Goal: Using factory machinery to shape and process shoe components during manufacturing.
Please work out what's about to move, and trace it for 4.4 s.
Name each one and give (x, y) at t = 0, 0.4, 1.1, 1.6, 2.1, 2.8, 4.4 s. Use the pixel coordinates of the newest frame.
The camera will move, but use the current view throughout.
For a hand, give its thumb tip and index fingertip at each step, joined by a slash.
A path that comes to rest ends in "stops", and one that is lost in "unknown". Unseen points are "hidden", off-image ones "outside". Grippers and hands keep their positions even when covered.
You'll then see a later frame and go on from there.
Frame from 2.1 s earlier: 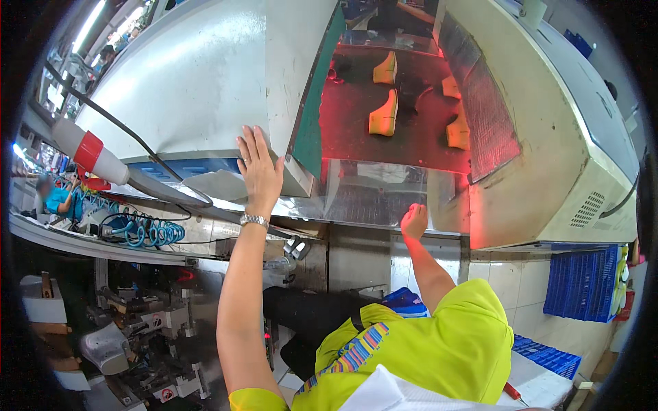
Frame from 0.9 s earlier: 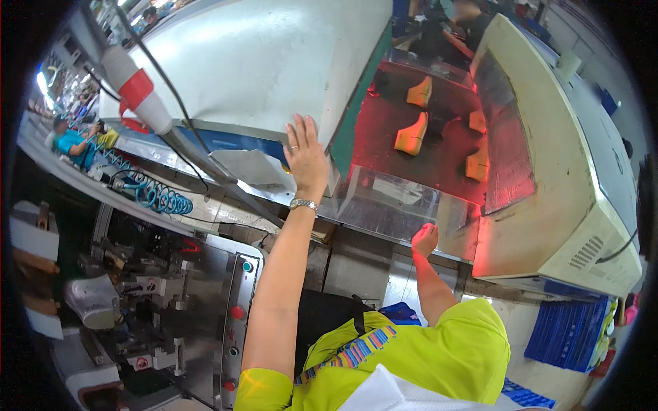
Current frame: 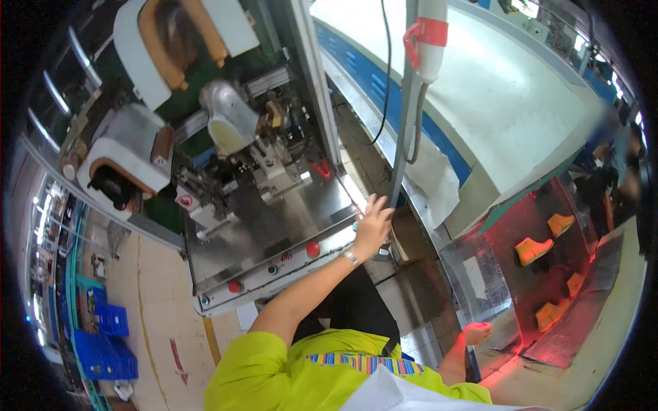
black leather boot upper: hidden hidden hidden hidden hidden (546, 230) (456, 303)
left hand: (388, 225)/(390, 213) (344, 245)/(339, 230) (346, 242)/(343, 237) (340, 240)/(337, 236) (151, 248)/(145, 239) (361, 196)/(363, 181) (453, 292)/(465, 297)
right hand: (484, 324)/(486, 323) (484, 326)/(486, 324) (484, 323)/(486, 322) (480, 313)/(480, 314) (477, 315)/(477, 316) (528, 264)/(532, 261) (479, 290)/(471, 273)

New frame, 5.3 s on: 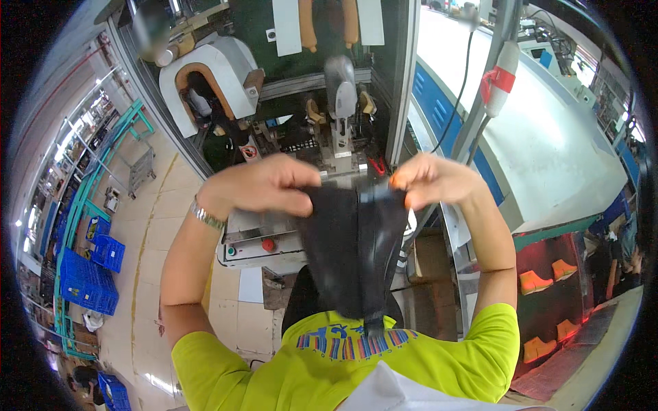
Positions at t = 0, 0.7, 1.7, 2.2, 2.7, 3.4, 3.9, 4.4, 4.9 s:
black leather boot upper: (213, 111) (213, 111) (213, 111) (213, 111) (213, 111) (218, 102) (176, 126) (447, 252) (520, 269)
black leather boot upper: (355, 252) (337, 108) (339, 86) (342, 91) (340, 83) stops
left hand: (314, 207)/(321, 203) (313, 85)/(314, 86) (358, 154)/(362, 125) (352, 159)/(350, 130) (270, 147)/(270, 135) (187, 99)/(181, 98) (138, 149)/(133, 141) (368, 188)/(368, 172) (382, 231)/(386, 215)
right hand: (407, 207)/(401, 202) (363, 72)/(360, 71) (356, 127)/(350, 131) (353, 127)/(351, 128) (403, 196)/(414, 190) (408, 224)/(427, 223) (399, 214)/(401, 199) (458, 259)/(457, 250) (529, 264)/(528, 267)

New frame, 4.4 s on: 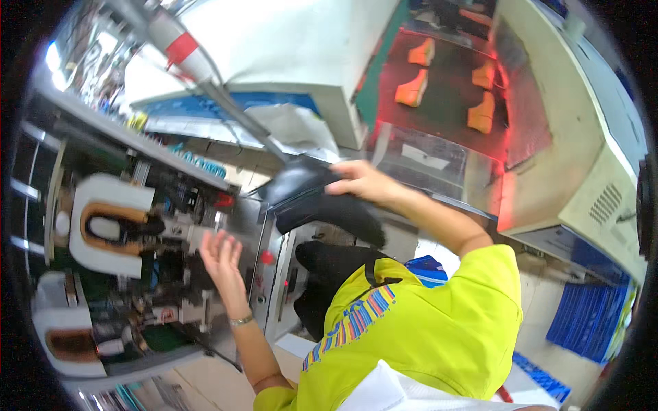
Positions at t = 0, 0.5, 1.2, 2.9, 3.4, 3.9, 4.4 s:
black leather boot upper: (319, 200) (404, 101) hidden hidden hidden hidden hidden
left hand: (224, 246)/(211, 235) (274, 245)/(263, 231) (322, 275)/(322, 272) (328, 289)/(327, 289) stops
right hand: (333, 191)/(325, 184) (404, 90)/(407, 91) (409, 193)/(411, 180) (408, 201)/(411, 181) unknown

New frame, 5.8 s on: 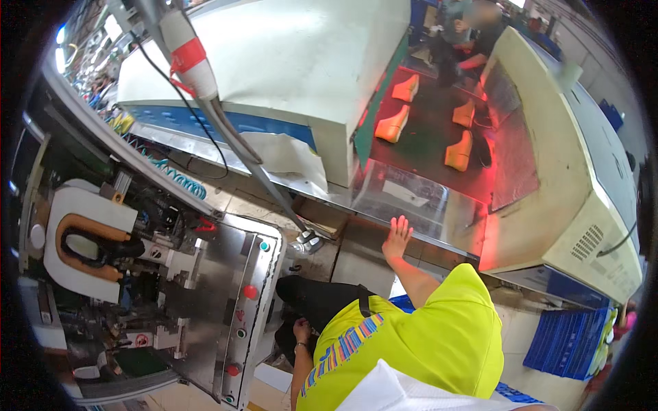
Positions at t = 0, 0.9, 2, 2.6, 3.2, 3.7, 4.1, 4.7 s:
black leather boot upper: (101, 249) (101, 249) (101, 249) (101, 249) (115, 253) (384, 240) (432, 114) (442, 92)
black leather boot upper: hidden (404, 138) (355, 262) (229, 334) (248, 368) (238, 340) (252, 324) (279, 319)
left hand: (306, 321)/(305, 318) (289, 342)/(285, 338) (261, 268)/(266, 259) (181, 310)/(196, 298) (211, 366)/(217, 362) (201, 348)/(213, 341) (209, 308)/(222, 311) (233, 314)/(232, 306)
right hand: (391, 239)/(396, 219) (412, 142)/(426, 130) (387, 208)/(370, 210) (258, 308)/(245, 313) (121, 222)/(103, 234) (386, 220)/(375, 218) (457, 87)/(461, 77) (388, 179)/(384, 174)

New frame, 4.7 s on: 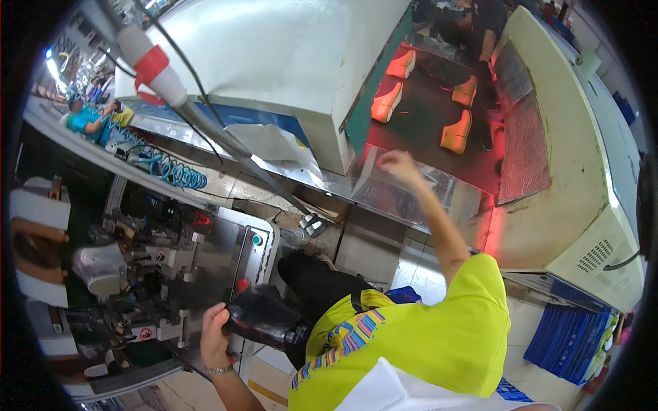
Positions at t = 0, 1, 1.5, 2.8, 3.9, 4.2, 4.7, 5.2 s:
black leather boot upper: (267, 316) (111, 378) (105, 362) (108, 373) (97, 350) (97, 350) (98, 350) (105, 356)
left hand: (223, 312)/(223, 304) (102, 379)/(96, 375) (100, 361)/(95, 360) (111, 377)/(103, 373) (125, 366)/(116, 362) (125, 367)/(118, 362) (124, 365)/(117, 362) (241, 375)/(235, 384)
right hand: (385, 167)/(381, 161) (93, 336)/(90, 335) (86, 325)/(83, 323) (129, 325)/(129, 327) (130, 306)/(133, 308) (133, 306)/(134, 308) (137, 308)/(137, 313) (238, 240)/(234, 230)

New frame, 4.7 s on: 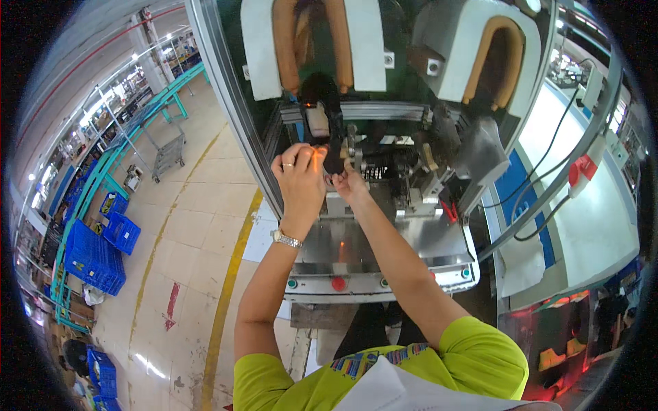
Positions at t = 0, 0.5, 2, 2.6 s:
black leather boot upper: (321, 118) (313, 129) stops
left hand: (320, 163)/(321, 153) (285, 285)/(265, 278) (277, 282)/(268, 272) (260, 275)/(256, 267)
right hand: (347, 162)/(338, 161) (457, 256)/(462, 249) (471, 273)/(474, 273) (467, 275)/(471, 274)

